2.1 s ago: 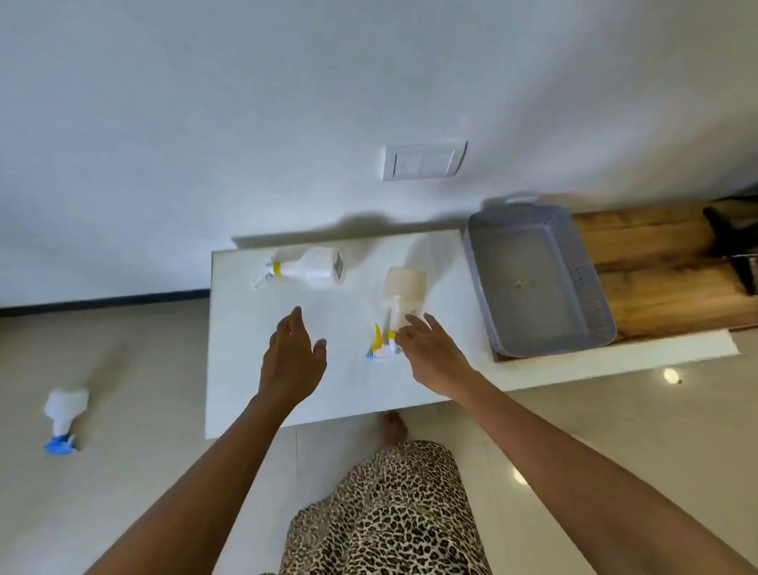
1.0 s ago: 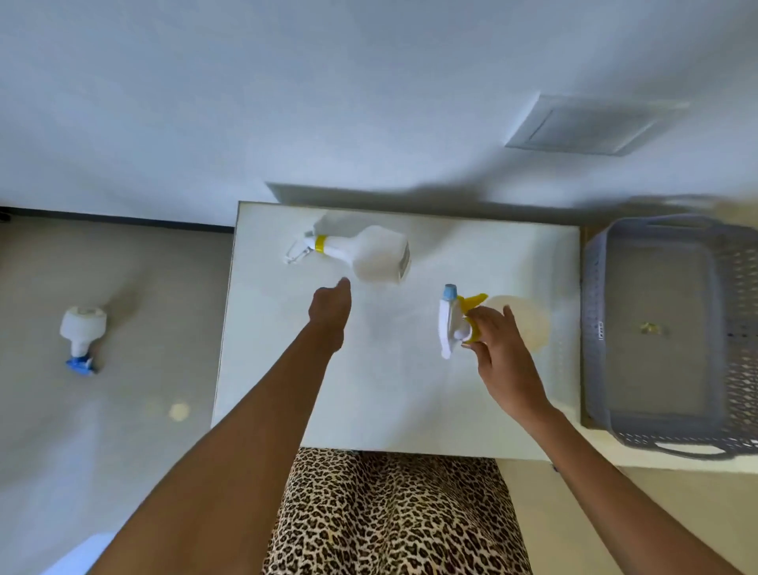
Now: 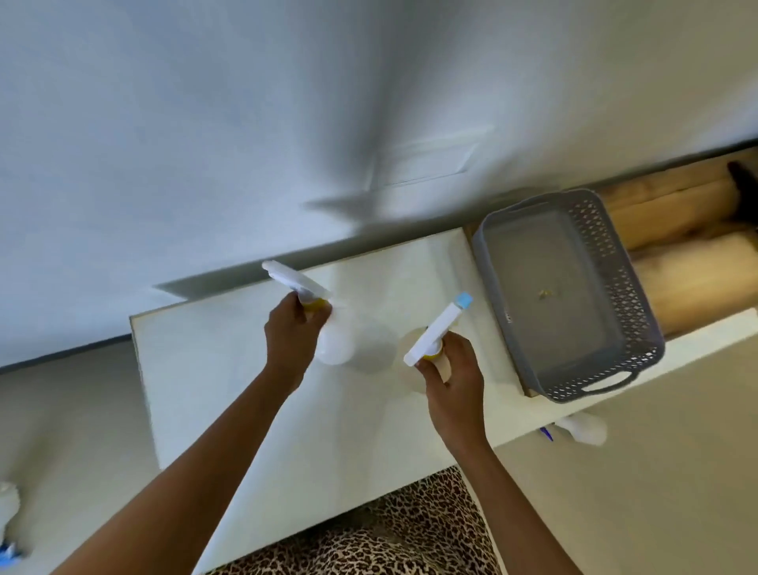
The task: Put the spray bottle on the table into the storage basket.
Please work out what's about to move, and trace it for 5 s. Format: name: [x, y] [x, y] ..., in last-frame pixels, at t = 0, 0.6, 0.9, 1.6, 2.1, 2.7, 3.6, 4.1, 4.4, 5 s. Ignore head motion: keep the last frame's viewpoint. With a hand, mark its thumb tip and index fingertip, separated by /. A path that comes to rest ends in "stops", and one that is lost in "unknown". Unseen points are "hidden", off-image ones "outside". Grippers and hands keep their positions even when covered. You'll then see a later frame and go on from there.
beige spray bottle with yellow trigger and light blue nozzle: [431, 353] [642, 360] [654, 341] [638, 337] stops
white spray bottle with yellow collar and white nozzle: [326, 330] [594, 304] [636, 287] [631, 286] [619, 286] stops
white spray bottle with dark blue trigger and nozzle: [578, 428] [578, 428] [578, 428] [578, 428] [578, 428] [578, 428] [585, 432] [698, 461] outside outside
left hand: [334, 306]/[327, 303] [620, 290]/[611, 262] [646, 287]/[652, 264] [640, 284]/[651, 264] [664, 358]/[671, 347] [659, 458]/[655, 432] [556, 425]/[553, 410] [691, 464]/[688, 442] outside outside
right hand: [422, 360]/[427, 338] [668, 362]/[683, 347] [669, 341]/[685, 328] [651, 340]/[668, 329] [692, 412]/[711, 400] [667, 486]/[664, 471] [565, 423]/[564, 415] [695, 441]/[697, 450] outside outside

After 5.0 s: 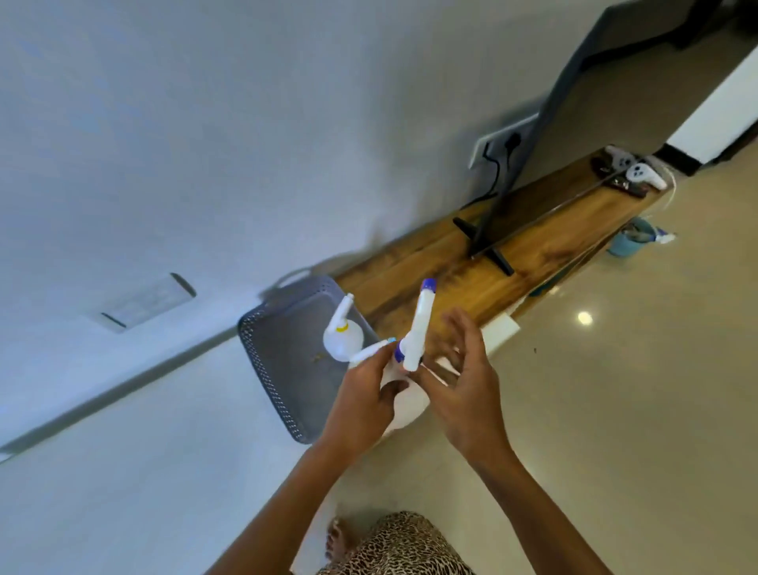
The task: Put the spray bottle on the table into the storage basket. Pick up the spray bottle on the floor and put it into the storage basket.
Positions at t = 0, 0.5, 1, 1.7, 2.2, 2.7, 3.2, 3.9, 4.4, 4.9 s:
white spray bottle with dark blue trigger and nozzle: [403, 382] [300, 300] [305, 292] [307, 298] stops
left hand: [396, 376]/[401, 341] [301, 307]/[291, 264] [283, 305]/[260, 277] [285, 309]/[262, 285] [329, 325]/[317, 289] [531, 487]/[549, 435] outside outside outside outside
right hand: [398, 364]/[431, 301] [334, 276]/[309, 268] [319, 267]/[302, 266] [314, 281]/[297, 271] [355, 286]/[351, 276] [595, 498]/[592, 474] outside outside outside outside

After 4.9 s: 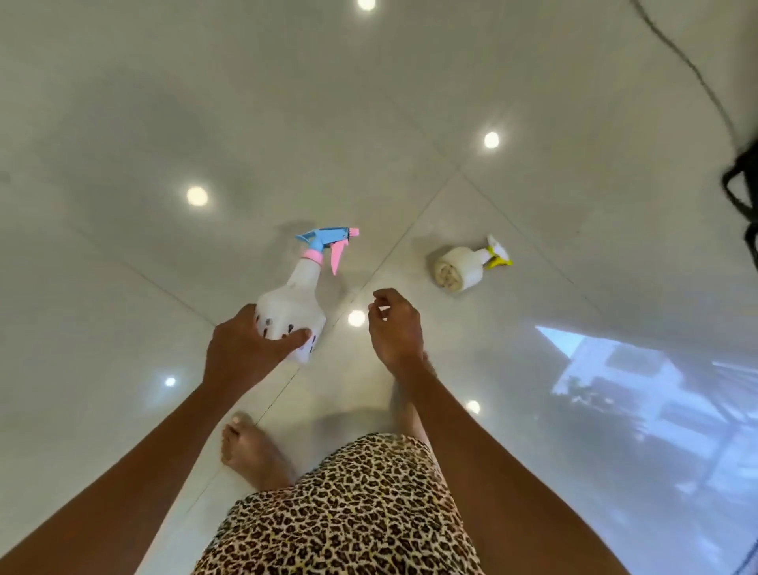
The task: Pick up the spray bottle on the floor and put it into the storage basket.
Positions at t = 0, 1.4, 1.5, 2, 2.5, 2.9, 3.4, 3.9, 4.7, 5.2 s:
patterned spray bottle with pink and blue head: [295, 303] [463, 186] [483, 160] hidden hidden hidden hidden hidden hidden hidden
cream spray bottle with yellow trigger and yellow nozzle: [465, 266] [505, 225] [534, 201] hidden hidden hidden hidden hidden outside outside
left hand: [309, 328]/[274, 320] [496, 198]/[449, 192] [523, 176]/[460, 163] unknown
right hand: [373, 305]/[373, 294] [516, 193]/[515, 201] [541, 157]/[537, 166] unknown

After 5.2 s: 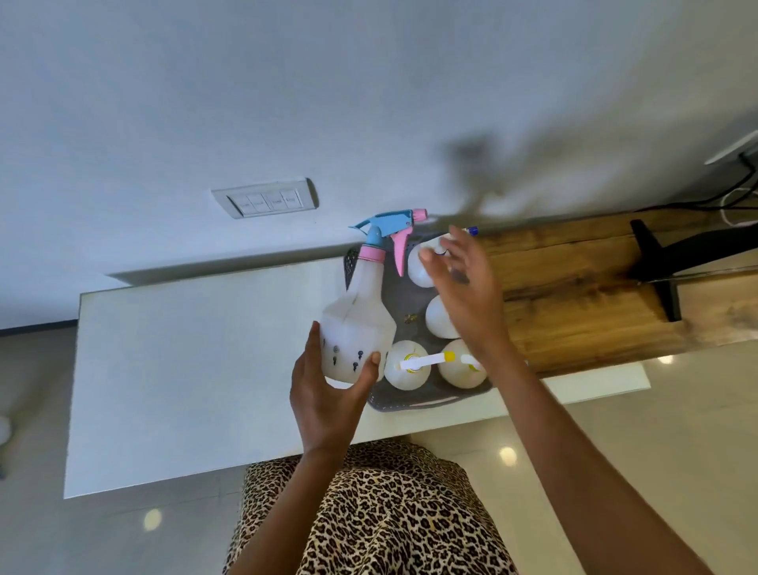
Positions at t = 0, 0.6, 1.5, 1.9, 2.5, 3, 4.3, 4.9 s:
patterned spray bottle with pink and blue head: [358, 322] [376, 300] [390, 312] stops
left hand: [377, 356]/[317, 320] [383, 355]/[310, 316] [351, 370]/[310, 344] [345, 356]/[308, 331] [136, 421]/[83, 400] outside outside outside
right hand: [420, 252]/[437, 232] [412, 250]/[410, 232] [409, 301]/[405, 290] [403, 308]/[403, 280] [237, 326]/[230, 306] outside outside outside

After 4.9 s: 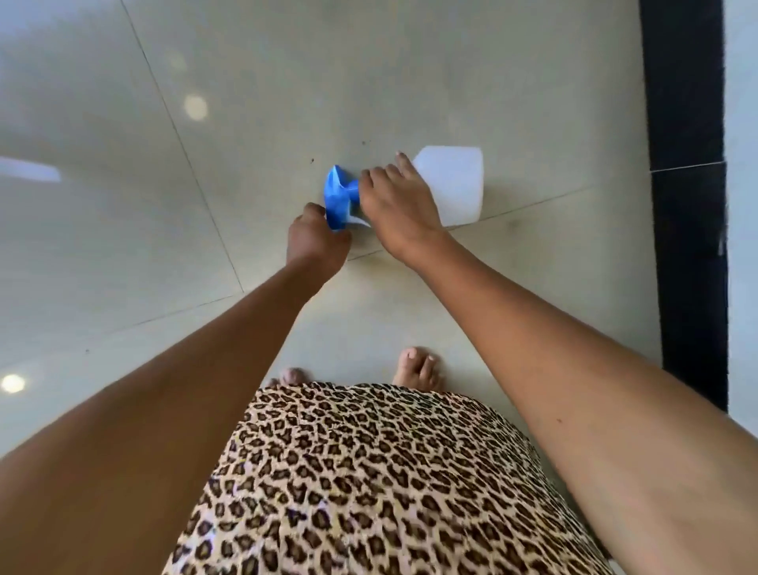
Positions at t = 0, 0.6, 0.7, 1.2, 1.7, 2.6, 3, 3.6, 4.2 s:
white spray bottle with wide blue head: [429, 190] [529, 162] outside hidden hidden hidden hidden outside outside
left hand: [338, 230]/[325, 214] [397, 103]/[407, 47] unknown
right hand: [383, 192]/[373, 171] [487, 159]/[518, 72] unknown

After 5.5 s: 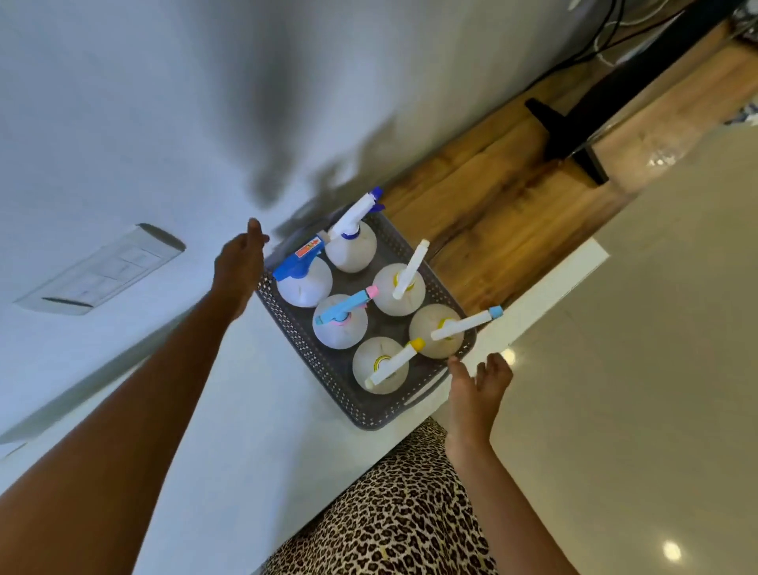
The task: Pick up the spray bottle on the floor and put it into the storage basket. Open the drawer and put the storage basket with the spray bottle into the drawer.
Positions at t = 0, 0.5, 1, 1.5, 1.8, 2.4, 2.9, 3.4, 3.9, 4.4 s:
gray plastic storage basket: [366, 314] [361, 316] [357, 316] [330, 340] [242, 438] outside [145, 542] [146, 543] [132, 559] [132, 559]
left hand: [250, 219]/[269, 238] [297, 231]/[305, 232] [283, 235]/[295, 240] [191, 326]/[205, 316] [52, 501]/[68, 488] outside outside outside outside outside
right hand: [452, 357]/[491, 350] [427, 370]/[431, 356] [442, 363]/[443, 343] [441, 341]/[441, 315] [362, 397]/[356, 376] [214, 491]/[212, 466] [208, 462]/[207, 440] [211, 467]/[225, 434] [254, 522]/[271, 496] [306, 570]/[298, 573]

